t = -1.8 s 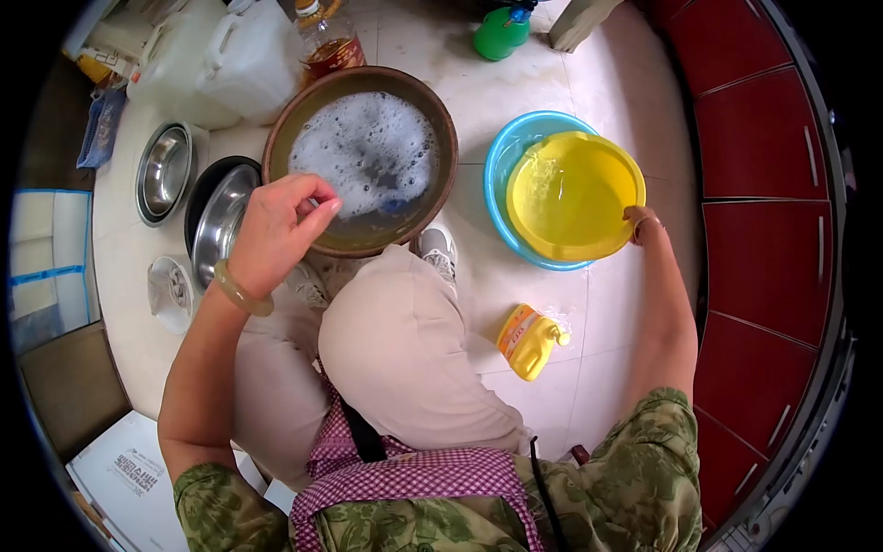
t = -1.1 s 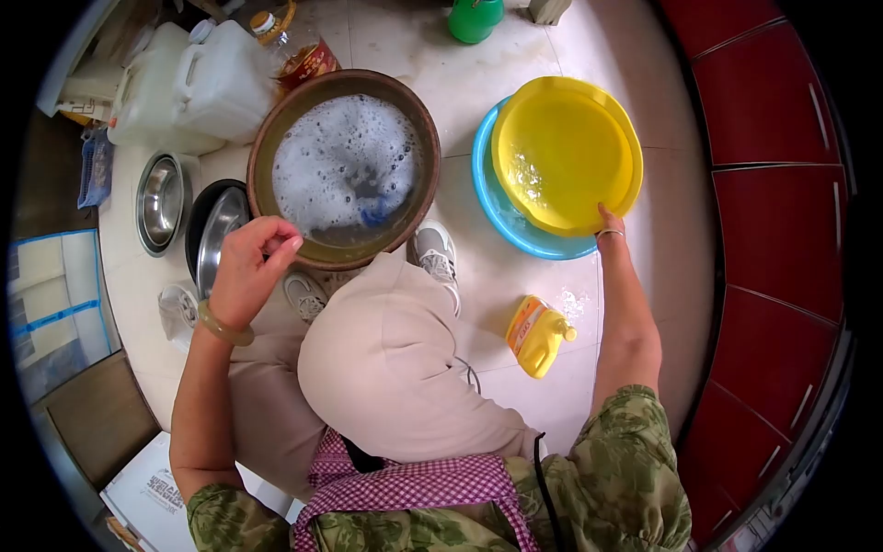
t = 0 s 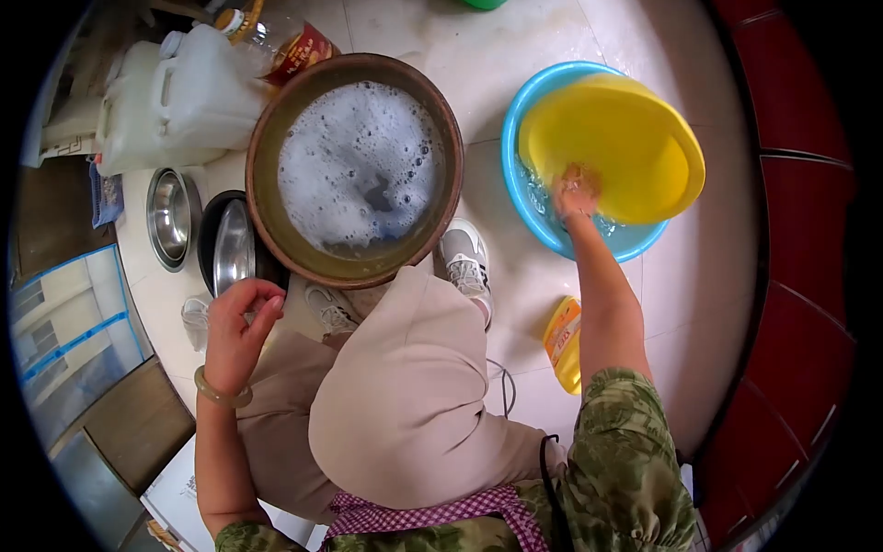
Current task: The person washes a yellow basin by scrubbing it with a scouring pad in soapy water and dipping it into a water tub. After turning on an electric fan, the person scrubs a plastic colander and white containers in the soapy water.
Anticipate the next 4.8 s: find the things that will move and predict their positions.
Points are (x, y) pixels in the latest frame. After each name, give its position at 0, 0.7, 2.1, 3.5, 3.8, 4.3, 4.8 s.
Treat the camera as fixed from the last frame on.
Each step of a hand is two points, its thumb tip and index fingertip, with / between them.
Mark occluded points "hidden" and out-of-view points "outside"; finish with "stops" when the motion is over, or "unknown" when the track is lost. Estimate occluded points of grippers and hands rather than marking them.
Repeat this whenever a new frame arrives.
yellow plastic basin: (611, 149) (614, 159) (588, 134) (112, 501) (156, 432) (322, 446) (340, 450)
left hand: (278, 302)/(276, 298) (273, 304)/(271, 299) (267, 318)/(266, 308) (139, 491)/(144, 412) (200, 470)/(198, 451) (331, 465)/(331, 455) (330, 429)/(323, 427)
right hand: (555, 179)/(571, 161) (557, 200)/(565, 158) (549, 186)/(561, 187) (136, 404)/(93, 296) (202, 466)/(196, 466) (192, 355)/(190, 342) (239, 299)/(238, 291)

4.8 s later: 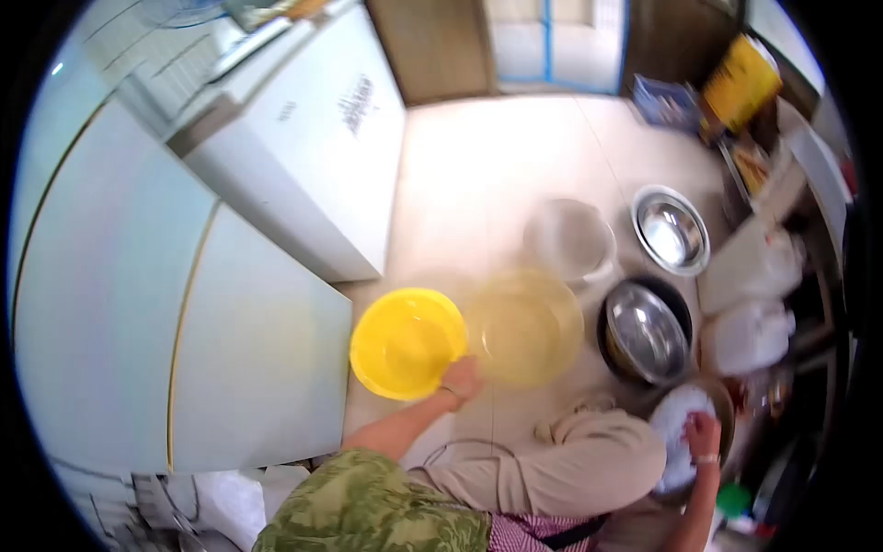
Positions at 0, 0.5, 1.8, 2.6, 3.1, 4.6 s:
left hand: (474, 375)/(471, 361) (483, 394)/(478, 386) (434, 421)/(439, 418) (432, 431)/(432, 427) (436, 443)/(432, 440) (424, 353)/(418, 334)

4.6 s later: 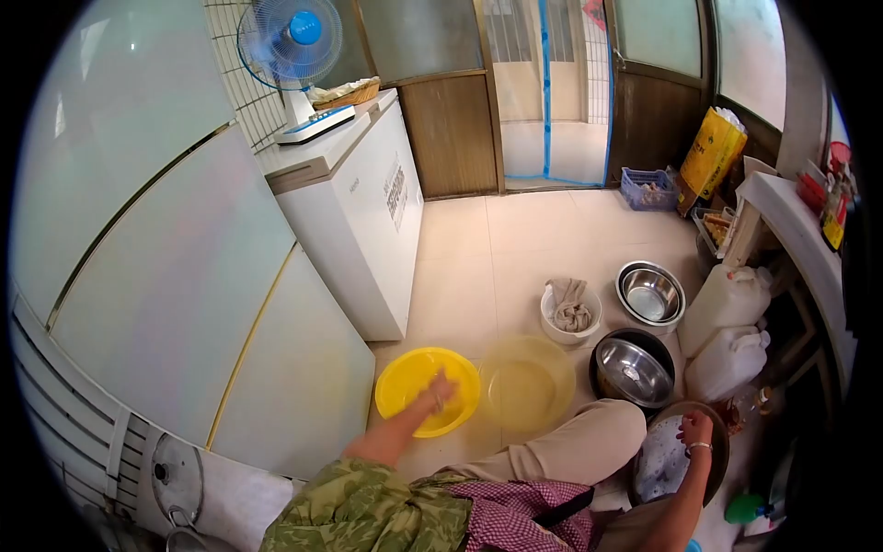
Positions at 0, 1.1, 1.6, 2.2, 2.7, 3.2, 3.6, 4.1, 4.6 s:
translucent pale yellow basin: (524, 385) (524, 385) (524, 379) (518, 406) stops
clear plastic bowl: (570, 310) (570, 310) (570, 310) (571, 308) (564, 328) (565, 328) (565, 335) (588, 355) (640, 340)
beige cloth: (570, 306) (570, 306) (570, 306) (570, 306) (563, 325) (558, 324) (555, 334) (574, 351) (632, 375)
white plastic colander: (570, 313) (570, 313) (570, 313) (570, 313) (567, 329) stops
left hand: (450, 393)/(445, 378) (609, 381)/(617, 366) (548, 414)/(544, 404) (574, 339)/(574, 321) (566, 362)/(565, 352) (563, 349)/(560, 347) (558, 357)/(555, 355) (585, 361)/(584, 359) (653, 300)/(648, 313)
right hand: (686, 418)/(685, 418) (687, 437)/(689, 428) (692, 441)/(693, 425) (692, 450)/(693, 437) (690, 449)/(691, 437) (690, 447)/(691, 433) (688, 440)/(689, 427) (679, 424)/(681, 417) (680, 416)/(682, 412)

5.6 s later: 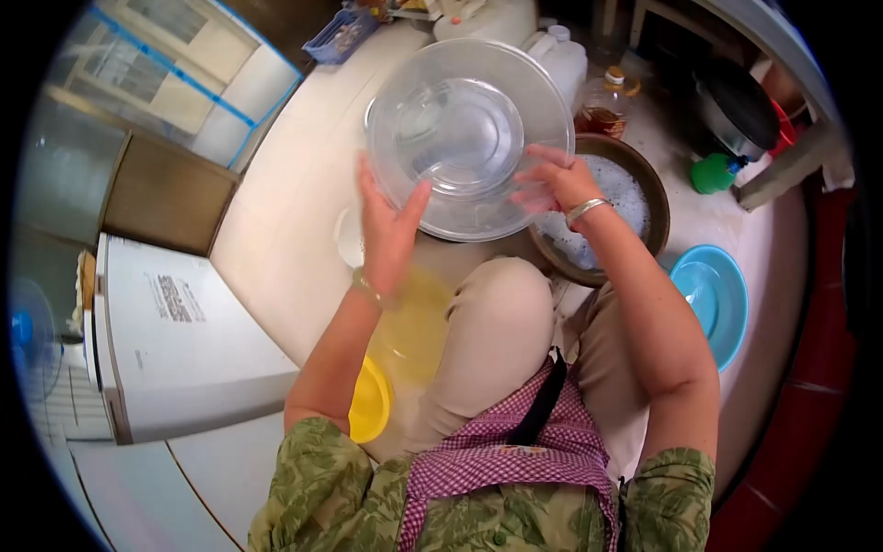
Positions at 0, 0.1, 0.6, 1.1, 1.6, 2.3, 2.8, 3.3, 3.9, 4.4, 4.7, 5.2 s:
clear plastic bowl: (469, 138) (458, 153) (319, 366) (340, 377) hidden hidden hidden hidden hidden hidden (337, 405) (337, 405)
white plastic colander: (353, 237) (353, 237) (353, 237) (353, 237) (353, 237) (365, 231) (367, 224) (362, 225) (460, 130) (519, 142) (519, 162) (520, 152)
thin brown string: hidden hidden (366, 252) (366, 252) (366, 252) (366, 252) (369, 243) (345, 286) (316, 344) stops
left hand: (422, 186)/(397, 159) (417, 200)/(419, 188) (334, 388)/(337, 385) (361, 365)/(370, 367) (365, 260)/(367, 267) (345, 265)/(353, 271) (365, 258)/(372, 265) (357, 258)/(362, 261) (401, 180)/(405, 190) (499, 155)/(498, 118) (505, 158)/(504, 145) (513, 184)/(510, 171)
right hand: (535, 167)/(528, 152) (522, 165)/(521, 157) (538, 180)/(534, 182) (529, 205)/(525, 202) (564, 205)/(560, 199) (577, 209)/(570, 201) (573, 208)/(568, 202) (572, 208)/(565, 197) (545, 147)/(555, 145) (594, 185)/(587, 167) (596, 196)/(587, 179) (592, 190)/(577, 172)

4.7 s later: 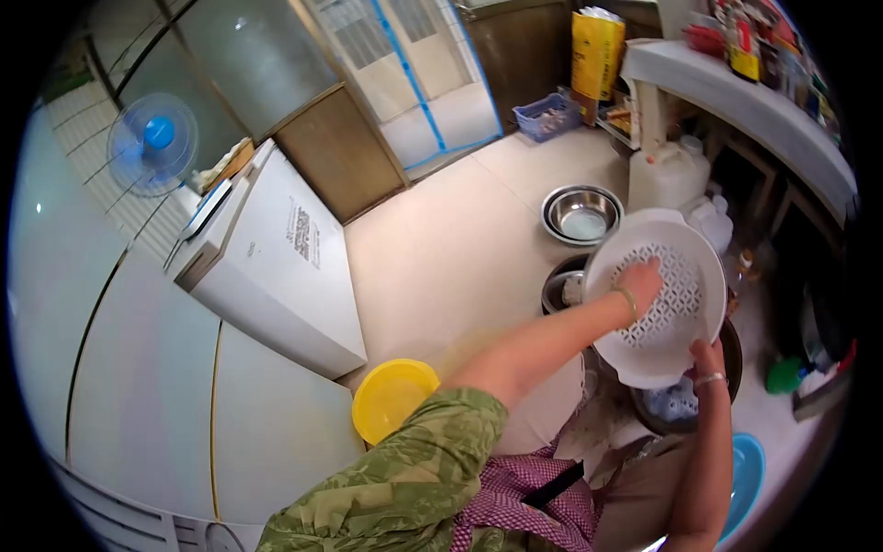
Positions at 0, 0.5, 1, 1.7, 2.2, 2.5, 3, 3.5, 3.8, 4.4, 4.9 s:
white plastic colander: (654, 297) (655, 291) (646, 288) (645, 284) (661, 277) (656, 278) (661, 267) (686, 277) (690, 279) (674, 272) (675, 273)
left hand: (647, 288)/(651, 279) (643, 310)/(645, 300) (636, 314)/(639, 309) (645, 298)/(645, 289) (454, 301)/(446, 290) (362, 279)/(328, 267) (543, 233)/(523, 225) (641, 270)/(624, 270) (640, 274)/(631, 275) (624, 270)/(613, 274) (624, 272)/(612, 276)
right hand: (693, 344)/(692, 331) (691, 342)/(687, 325) (681, 341)/(677, 326) (682, 338)/(677, 327) (686, 334)/(681, 320) (682, 336)/(677, 323) (682, 324)/(674, 310) (709, 332)/(704, 318) (712, 335)/(705, 326) (696, 328)/(691, 314) (697, 327)/(691, 315)

